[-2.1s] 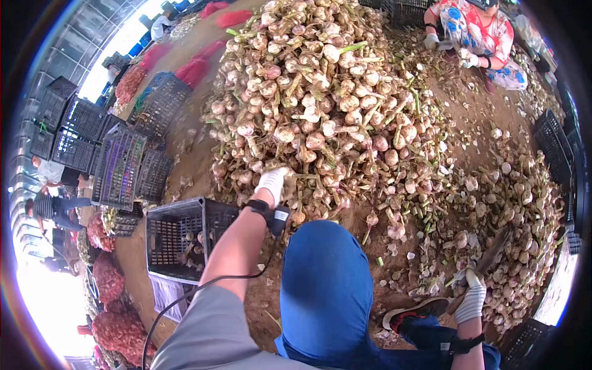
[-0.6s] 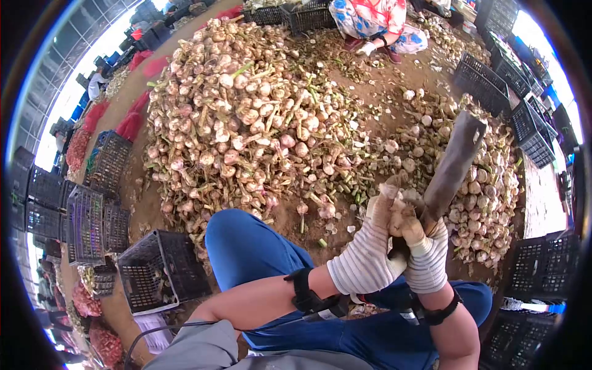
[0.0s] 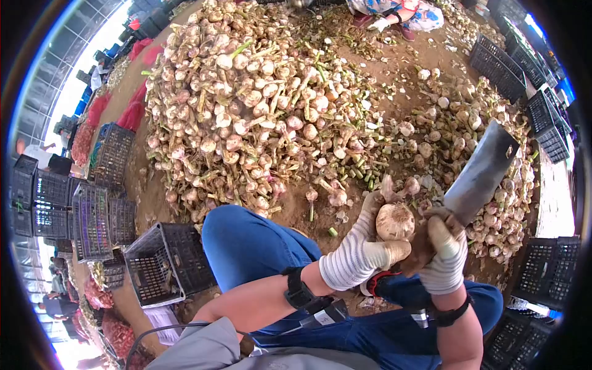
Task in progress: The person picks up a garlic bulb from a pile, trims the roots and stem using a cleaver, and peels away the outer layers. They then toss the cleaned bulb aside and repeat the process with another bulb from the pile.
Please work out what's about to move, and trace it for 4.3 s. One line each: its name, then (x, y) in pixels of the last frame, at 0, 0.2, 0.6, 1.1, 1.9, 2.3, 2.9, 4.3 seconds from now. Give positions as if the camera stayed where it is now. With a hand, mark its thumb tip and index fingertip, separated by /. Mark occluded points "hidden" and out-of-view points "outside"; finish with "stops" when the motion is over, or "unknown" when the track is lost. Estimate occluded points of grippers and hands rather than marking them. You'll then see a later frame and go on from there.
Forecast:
steel cleaver: (476, 180) (455, 177) (362, 269) (358, 278) (457, 216) (439, 173) (416, 202) (436, 187)
garlic bulb with stem: (395, 222) (396, 216) (384, 225) (390, 233) (363, 215) (344, 202) (329, 199) hidden
left hand: (404, 252)/(389, 185) (404, 248)/(391, 179) (388, 238)/(411, 239) (384, 214)/(408, 221) (387, 226)/(374, 188) (369, 218)/(351, 176) (353, 219)/(342, 171) (236, 154)/(227, 159)
right hand: (433, 222)/(423, 215) (433, 214)/(431, 211) (410, 253)/(409, 248) (407, 255)/(411, 248) (425, 226)/(430, 216) (388, 227)/(384, 218) (392, 231)/(391, 227) (423, 219)/(422, 221)

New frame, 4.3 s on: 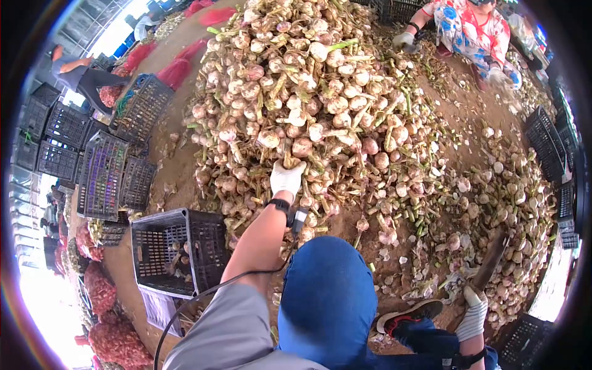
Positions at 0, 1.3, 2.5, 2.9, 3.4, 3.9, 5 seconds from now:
steel cleaver: (488, 265) (421, 353) (503, 298) (507, 280) (469, 285) (531, 273) (510, 281)
brownish garlic bulb: hidden (460, 322) (443, 296) (439, 300) (443, 303) hidden hidden
left hand: (303, 162)/(288, 162) (469, 292)/(484, 320) (451, 320)/(456, 271) (448, 323)/(453, 264) (447, 328)/(462, 263) (271, 179)/(276, 163) (250, 149)/(268, 135)
right hand: (469, 288)/(467, 290) (459, 344)/(463, 352) (461, 327)/(460, 323) (460, 317)/(459, 313) (449, 308)/(447, 302) (521, 264)/(515, 266) (488, 298)/(479, 297)

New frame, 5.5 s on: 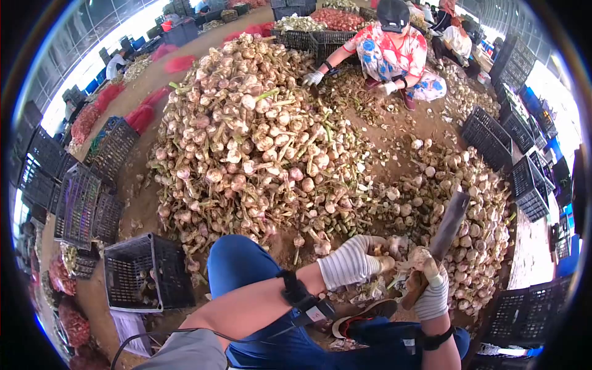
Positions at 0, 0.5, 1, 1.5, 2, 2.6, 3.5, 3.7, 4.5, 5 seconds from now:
steel cleaver: (446, 231) (433, 229) (367, 264) (368, 256) (357, 283) (348, 297) (417, 255) (416, 242) (390, 280) (462, 246)
pinkish garlic bulb: (396, 247) (377, 258) (372, 260) (366, 261) (370, 259) (372, 267) (354, 248) (351, 252) (338, 255) hidden
left hand: (391, 271)/(395, 255) (387, 278)/(384, 241) (382, 286)/(384, 271) (376, 281)/(379, 267) (355, 235)/(373, 248) (362, 249)/(377, 259) (354, 233)/(360, 232) (351, 236)/(358, 236) (362, 267)/(348, 250) (269, 200)/(269, 182)
right hand: (431, 261)/(418, 261) (405, 265)/(406, 258) (380, 286)/(380, 279) (378, 282)/(376, 275) (385, 284)/(390, 293) (383, 288)/(388, 293) (391, 282)/(388, 280) (384, 280)/(380, 273) (381, 292)/(379, 292) (451, 236)/(444, 246)

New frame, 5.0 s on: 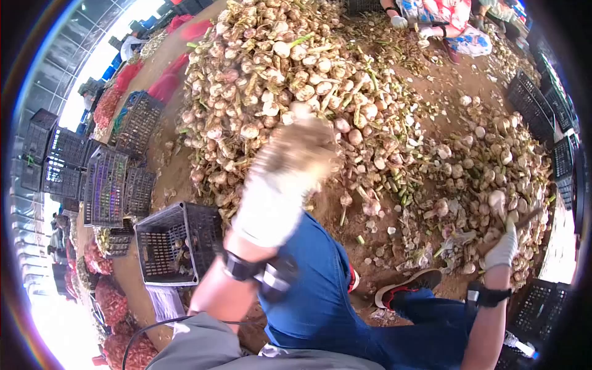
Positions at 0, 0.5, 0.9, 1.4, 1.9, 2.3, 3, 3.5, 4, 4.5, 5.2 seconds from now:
steel cleaver: (518, 225) (468, 210) (462, 217) (471, 231) (432, 217) (418, 218) (383, 186) (313, 228) (302, 229) (369, 186) (312, 234)
large white garlic bulb: (371, 207) (371, 207) (371, 207) (371, 207) (371, 207) (371, 207) (351, 215) (317, 201) (314, 207) (311, 191) (323, 208)
left hand: (328, 158)/(325, 134) (298, 180)/(279, 167) (289, 181)/(293, 173) (299, 178)/(287, 167) (318, 210)/(314, 204) (362, 202)/(368, 185) (342, 222)/(349, 192) (306, 177)/(322, 184) (301, 187)/(309, 188) (318, 197)/(313, 174) (313, 204)/(322, 191)
right hand: (509, 212)/(501, 221) (449, 232)/(446, 238) (442, 236)/(439, 241) (449, 251)/(449, 251) (412, 241)/(412, 241) (399, 242)/(398, 242) (363, 210)/(362, 212) (338, 221)/(342, 219) (330, 218)/(335, 215) (361, 208)/(360, 206) (339, 231)/(347, 216)

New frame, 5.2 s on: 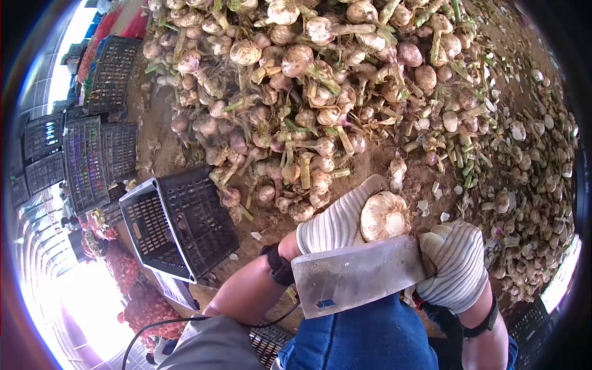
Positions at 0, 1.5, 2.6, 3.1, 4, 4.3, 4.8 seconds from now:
steel cleaver: (364, 274) (471, 203) (471, 181) (505, 221) (467, 176) (433, 203) (338, 253)
large white garlic bulb: (385, 218) (389, 187) (396, 210) hidden hidden hidden hidden
large dirty garlic bulb: hidden hidden hidden hidden (409, 183) (382, 191) (382, 200)
left hand: (379, 237)/(386, 185) (408, 240)/(393, 146) (402, 230)/(410, 183) (367, 191)/(359, 171) (419, 233)/(414, 165) (384, 176)/(408, 175) (369, 151)/(418, 162)
right hand: (409, 279)/(427, 254) (438, 233)/(435, 227) (447, 215)/(437, 212) (480, 240)/(477, 240) (425, 222)/(414, 211) (421, 224)/(424, 217) (400, 243)/(415, 252)

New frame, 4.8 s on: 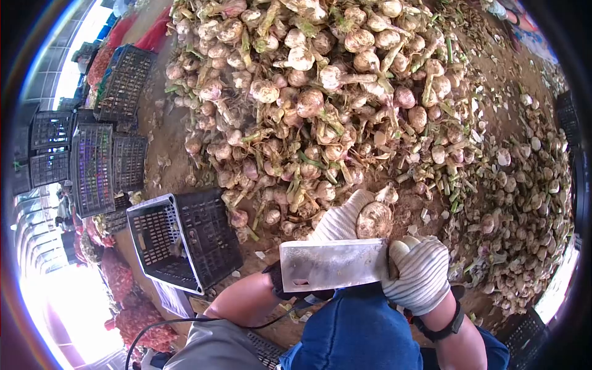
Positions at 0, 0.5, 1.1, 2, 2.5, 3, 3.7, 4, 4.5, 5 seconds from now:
steel cleaver: (340, 264) (420, 180) (350, 269) (452, 222) (451, 193) (451, 208) (436, 248) (444, 248) (440, 231) (349, 263)
large dirty garlic bulb: (375, 221) (372, 234) (385, 218) (365, 200) (366, 208) (360, 218) hidden hidden hidden hidden
garlic bulb with stem: hidden hidden hidden hidden hidden hidden hidden hidden (356, 214) (378, 226)
left hand: (367, 187)/(401, 194) (391, 244)/(388, 206) (370, 188)/(388, 192) (376, 211)/(376, 179) (387, 238)/(365, 171) (368, 239)/(375, 198) (333, 231)/(322, 212) (325, 231)/(319, 212) (357, 225)/(365, 197) (367, 196)/(398, 213)
right hand: (389, 255)/(400, 262) (435, 216)/(438, 216) (398, 260)/(408, 254) (434, 238)/(435, 232) (401, 236)/(402, 229) (412, 237)/(407, 235) (419, 270)/(420, 267) (423, 265)/(425, 261) (420, 259)/(420, 256) (391, 261)/(403, 266)

